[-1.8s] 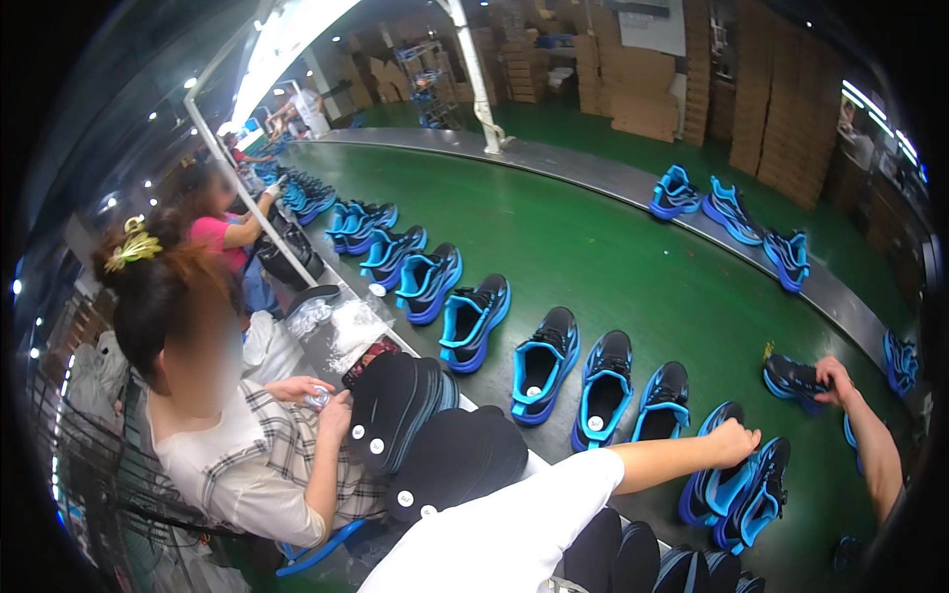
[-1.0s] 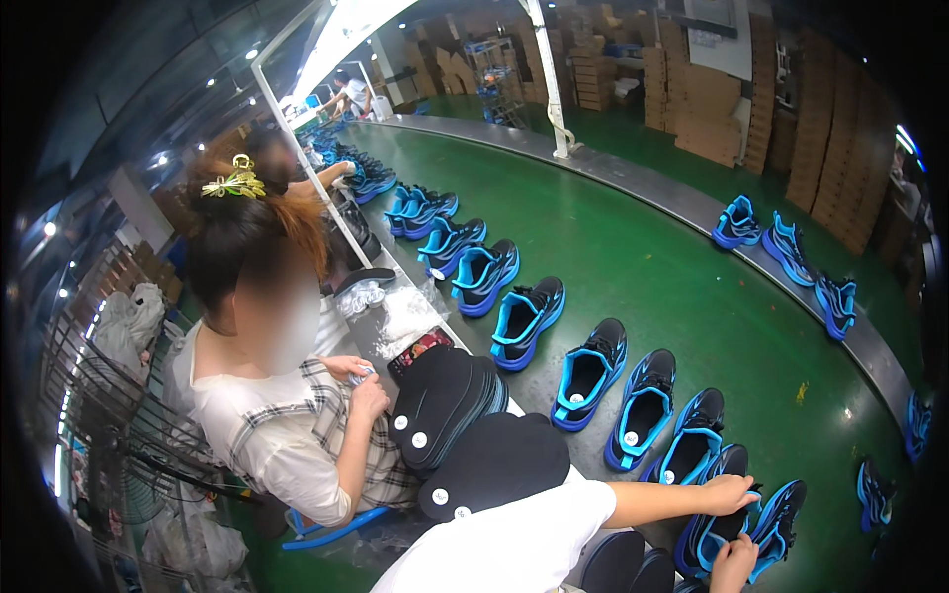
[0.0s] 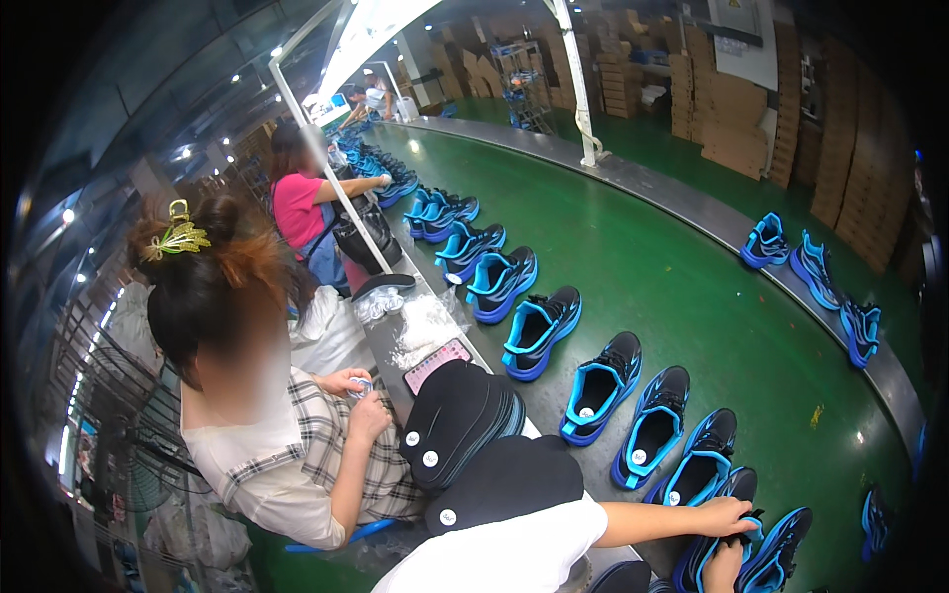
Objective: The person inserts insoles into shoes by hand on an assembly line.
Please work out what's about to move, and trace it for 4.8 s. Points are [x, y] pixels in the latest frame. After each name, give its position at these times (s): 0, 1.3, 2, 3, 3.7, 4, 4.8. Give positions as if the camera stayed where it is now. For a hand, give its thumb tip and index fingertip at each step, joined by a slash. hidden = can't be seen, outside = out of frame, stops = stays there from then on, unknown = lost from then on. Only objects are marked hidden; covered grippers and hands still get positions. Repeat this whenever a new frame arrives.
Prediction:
black and blue sneaker: [715, 534] [720, 507] [741, 509] [739, 528] stops
black insole with blue underside: hidden hidden [737, 528] [734, 550] stops
left hand: [752, 526]/[740, 515] [745, 532]/[753, 506] [750, 505]/[753, 493] [739, 513]/[754, 497] [732, 475]/[729, 476] [787, 525]/[782, 520] [773, 576]/[790, 554]
right hand: [715, 546]/[719, 538] [702, 536]/[706, 533] [702, 558]/[711, 553] [689, 586]/[699, 589] unknown

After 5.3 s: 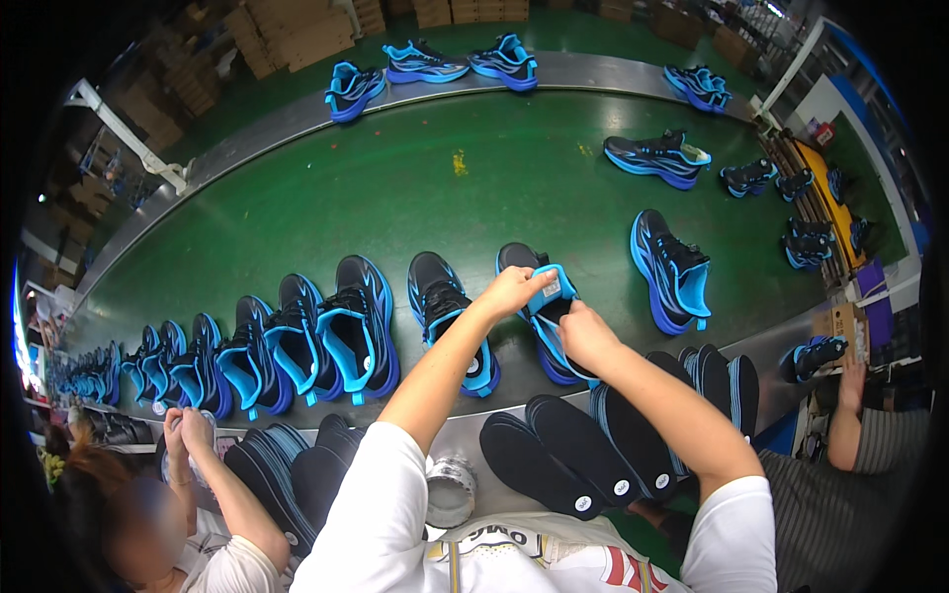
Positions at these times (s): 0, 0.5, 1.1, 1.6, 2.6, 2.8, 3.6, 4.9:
black and blue sneaker: [669, 271] [669, 271] [669, 271] [669, 271] [669, 271] [669, 271] [669, 271] [612, 300]
black insole with blue underside: [555, 319] [557, 321] [548, 325] [547, 324] [557, 344] stops
left hand: [554, 274]/[542, 290] [550, 265]/[538, 283] [539, 278]/[528, 292] [537, 273]/[523, 265] [545, 338]/[542, 330] [541, 293]/[536, 300] [591, 400]/[579, 413] [625, 257]/[606, 275]
right hand: [562, 332]/[566, 332] [569, 352]/[576, 346] [549, 341]/[557, 336] [557, 346]/[558, 340] [580, 404]/[585, 393] [604, 358]/[609, 334] [657, 348]/[660, 326] [693, 357]/[698, 357]

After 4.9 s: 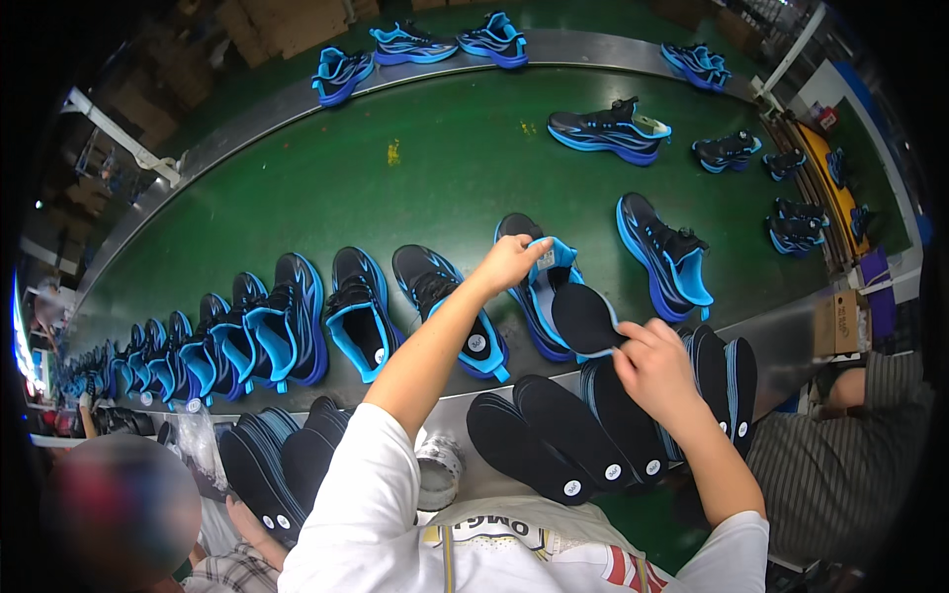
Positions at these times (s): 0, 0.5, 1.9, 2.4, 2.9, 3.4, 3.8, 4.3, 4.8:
black insole with blue underside: [584, 319] [550, 287] [554, 292] [551, 289] [560, 300] stops
left hand: [552, 241]/[535, 261] [542, 238]/[524, 240] [545, 253]/[537, 260] [542, 250]/[538, 242] [550, 280]/[531, 270] [544, 273]/[531, 265] [550, 265]/[532, 287] [505, 472]/[491, 472] [537, 462]/[530, 459]
right hand: [620, 355]/[627, 355] [547, 314]/[562, 302] [556, 327]/[556, 323] [559, 326]/[559, 321] [573, 344]/[581, 335] [566, 352]/[571, 346] [641, 424]/[647, 399] [719, 567]/[782, 581] [629, 412]/[641, 381]

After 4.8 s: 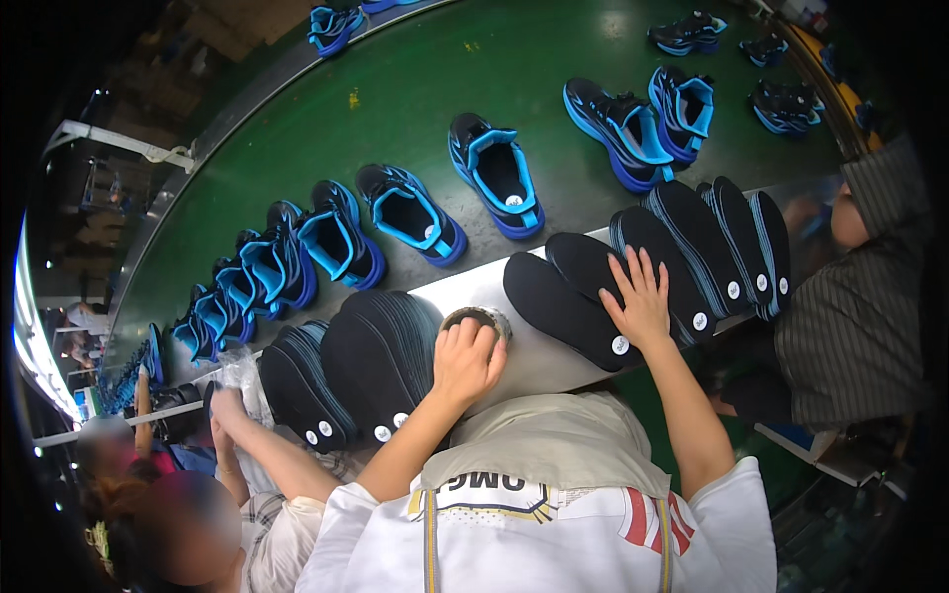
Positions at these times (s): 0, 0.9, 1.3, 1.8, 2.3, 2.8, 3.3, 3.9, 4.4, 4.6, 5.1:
black and blue sneaker: [617, 135] [617, 135] [617, 135] [613, 134] [594, 143] [582, 147] [580, 149] [584, 155] [585, 154] [581, 150] [587, 159]
black insole with blue underside: hidden [706, 236] [699, 238] [728, 231] [688, 149] [593, 140] [594, 149] [595, 155] [595, 156] [599, 157] [620, 166]
left hand: [499, 343]/[490, 341] [491, 320]/[483, 284] [506, 310]/[501, 296] [635, 146]/[617, 98] [593, 99]/[575, 99] [583, 107]/[572, 113] [581, 111]/[563, 117] [580, 118]/[567, 120] [573, 113]/[561, 100] [577, 129]/[571, 114] [599, 166]/[595, 143]
right hand: [606, 293]/[613, 258] [686, 265]/[698, 239] [706, 290]/[725, 262] [733, 274]/[747, 265] [701, 157]/[699, 165] [597, 164]/[602, 165] [613, 175]/[617, 177] [593, 172]/[598, 170] [616, 187]/[623, 189] [600, 190]/[621, 201] [641, 234]/[643, 221]

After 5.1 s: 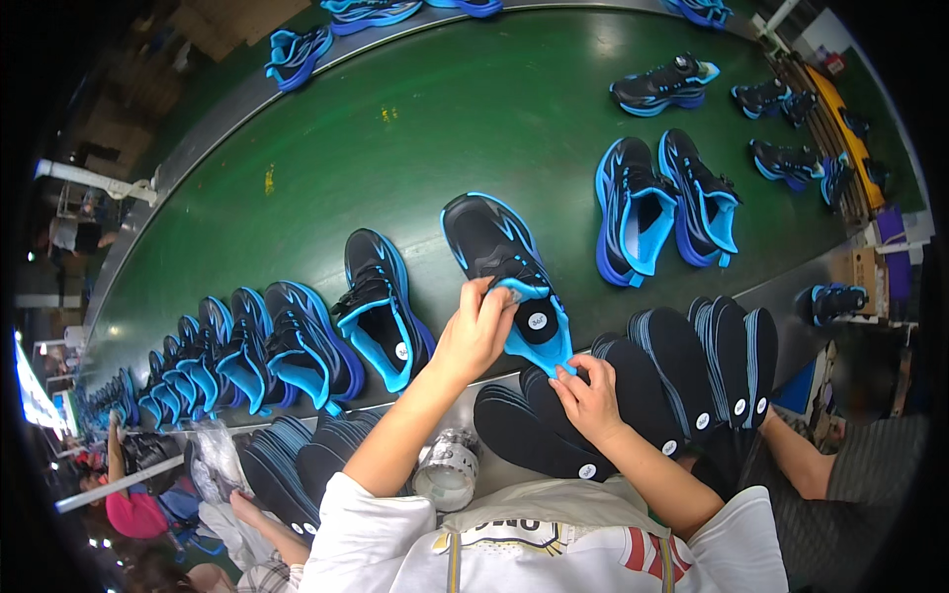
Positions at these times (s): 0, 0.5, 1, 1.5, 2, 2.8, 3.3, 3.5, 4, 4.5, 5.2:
black and blue sneaker: [507, 282] [498, 264] [498, 269] [506, 282] [490, 270] [480, 258] stops
black and blue sneaker: [632, 211] [632, 211] [632, 211] [632, 211] [632, 211] [633, 215] [595, 236] [592, 232] [591, 242] [585, 245] [582, 239]
black insole with blue underside: [534, 316] [520, 282] [512, 267] [524, 280] stops
black insole with blue underside: hidden hidden hidden hidden hidden [690, 386] [696, 379] [699, 380] [709, 290] [618, 250] [606, 237]
left hand: [510, 312]/[503, 290] [487, 256]/[476, 230] [490, 256]/[475, 234] [503, 282]/[496, 263] [467, 257]/[464, 240] [642, 210]/[650, 169] [583, 176]/[559, 179] [587, 182]/[566, 193] [600, 212]/[572, 192] [589, 205]/[566, 193] [586, 202]/[566, 195]
right hand: [557, 382]/[560, 370] [525, 344]/[524, 326] [489, 319]/[492, 264] [556, 370]/[561, 353] [537, 336]/[542, 322] [667, 431]/[686, 408] [673, 422]/[687, 400] [681, 419]/[694, 379] [696, 304]/[697, 300] [600, 266]/[607, 259] [605, 265]/[607, 263]

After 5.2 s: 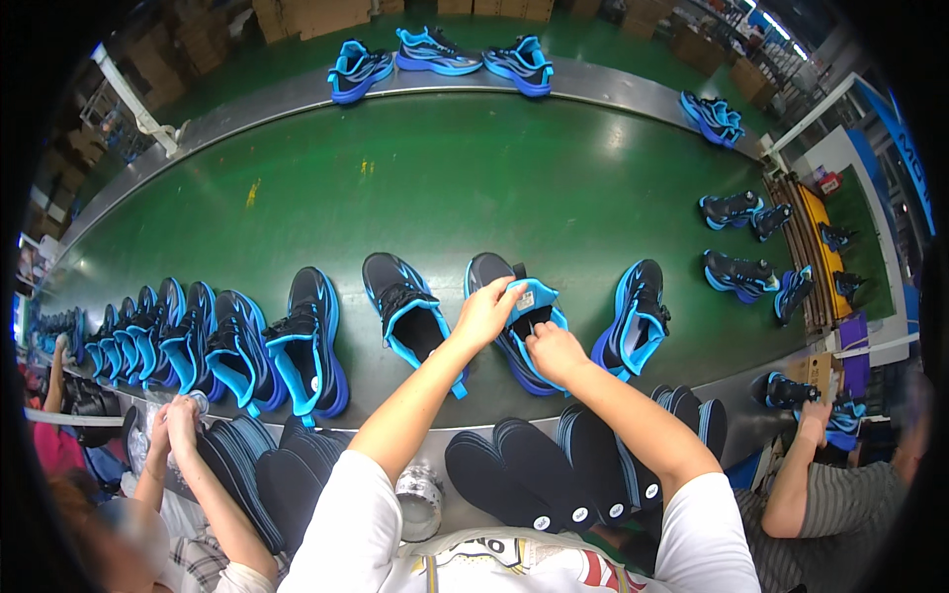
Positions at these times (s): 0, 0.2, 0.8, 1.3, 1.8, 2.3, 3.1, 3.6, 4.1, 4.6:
black and blue sneaker: [633, 319] [633, 319] [633, 319] [633, 319] [633, 319] [633, 319] [631, 322] [589, 320] stops
black insole with blue underside: [529, 325] [529, 326] [540, 327] [538, 325] [534, 323] [578, 343] stops
black insole with blue underside: hidden hidden hidden hidden hidden [662, 432] [678, 435] [657, 379] [611, 340] [598, 332]
left hand: [523, 288]/[509, 278] [521, 288]/[510, 281] [535, 290]/[526, 279] [543, 307]/[535, 284] [522, 291]/[524, 262] [535, 333]/[531, 311] [632, 291]/[629, 273] [587, 285]/[578, 285] [596, 295]/[581, 284] [593, 300]/[580, 294]
right hand: [532, 350]/[535, 348] [532, 354]/[535, 353] [529, 346]/[514, 324] [517, 339]/[513, 334] [533, 381]/[541, 366] [562, 435]/[566, 416] [678, 481]/[686, 474] [652, 376]/[649, 379] [618, 367]/[625, 359] [599, 357]/[598, 352]

